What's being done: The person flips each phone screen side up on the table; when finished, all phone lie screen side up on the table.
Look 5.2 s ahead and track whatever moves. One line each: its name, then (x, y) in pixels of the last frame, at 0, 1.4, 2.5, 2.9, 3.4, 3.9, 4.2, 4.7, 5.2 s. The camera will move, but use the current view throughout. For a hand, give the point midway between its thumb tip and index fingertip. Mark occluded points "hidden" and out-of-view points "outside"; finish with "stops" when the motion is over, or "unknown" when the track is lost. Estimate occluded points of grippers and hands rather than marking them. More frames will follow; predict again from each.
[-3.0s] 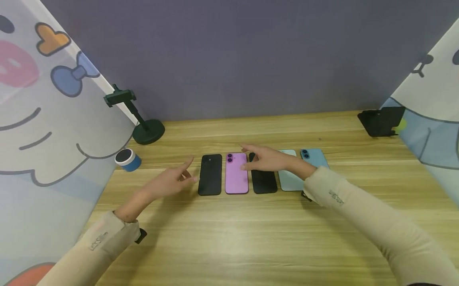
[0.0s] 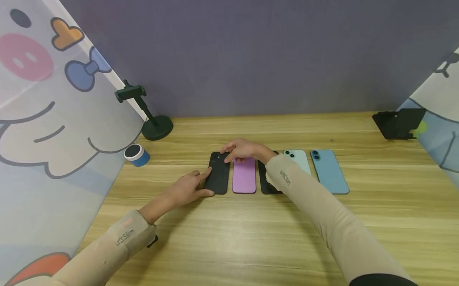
black phone: (217, 172) (219, 172) (218, 172) (219, 171) (219, 171) (219, 168) (219, 166) (217, 164) (211, 165)
left hand: (211, 183) (211, 183) (213, 183) (221, 183) (224, 183) (220, 178) (218, 177) (210, 173) (197, 169)
right hand: (220, 158) (221, 155) (220, 155) (221, 155) (221, 155) (219, 151) (218, 148) (216, 145) (222, 143)

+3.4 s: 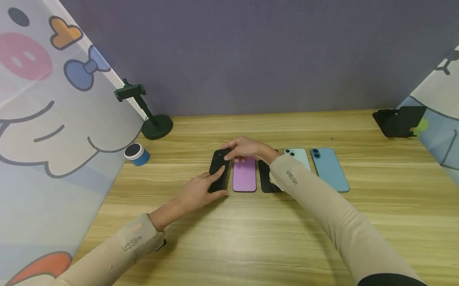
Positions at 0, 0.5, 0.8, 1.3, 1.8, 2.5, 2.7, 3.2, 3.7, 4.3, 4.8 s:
black phone: (219, 170) (219, 167) (219, 165) (217, 163) (211, 164) (212, 160) (213, 161) (215, 163) (216, 166) (216, 169) (216, 171)
left hand: (224, 181) (221, 177) (218, 176) (210, 172) (197, 167) (198, 165) (200, 166) (204, 169) (206, 174) (208, 178) (207, 180)
right hand: (221, 154) (219, 149) (218, 147) (216, 144) (222, 142) (222, 145) (222, 146) (221, 148) (221, 151) (222, 156) (222, 158)

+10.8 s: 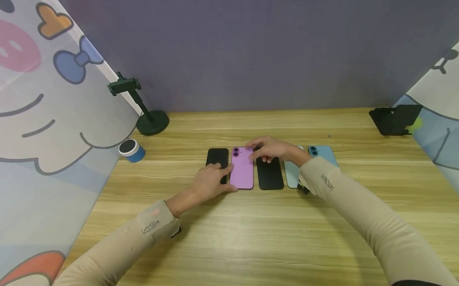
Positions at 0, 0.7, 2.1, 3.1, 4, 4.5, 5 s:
left hand: (234, 179) (234, 179) (234, 179) (233, 178) (249, 176) (253, 180) (252, 178)

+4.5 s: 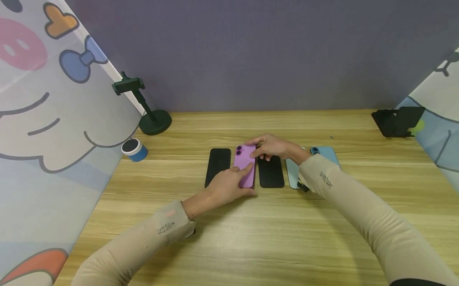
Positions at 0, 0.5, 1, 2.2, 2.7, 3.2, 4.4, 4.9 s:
pink phone: (245, 165) (245, 165) (245, 165) (246, 160) (244, 160) (242, 160) (239, 148) (241, 153)
left hand: (255, 180) (255, 178) (252, 177) (247, 172) (241, 167) (234, 163) (228, 152) (231, 158)
right hand: (246, 150) (247, 150) (247, 149) (247, 143) (246, 139) (248, 137) stops

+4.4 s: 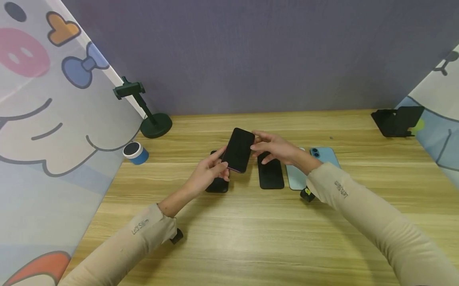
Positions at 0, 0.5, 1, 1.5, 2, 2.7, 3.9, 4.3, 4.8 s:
pink phone: (238, 150) (240, 155) (241, 158) (241, 161) (241, 164) (242, 167) stops
left hand: (227, 154) (231, 160) (234, 165) (234, 169) (234, 172) (236, 176) (237, 176) stops
right hand: (252, 136) (250, 139) (250, 143) (249, 145) (250, 151) (248, 154) stops

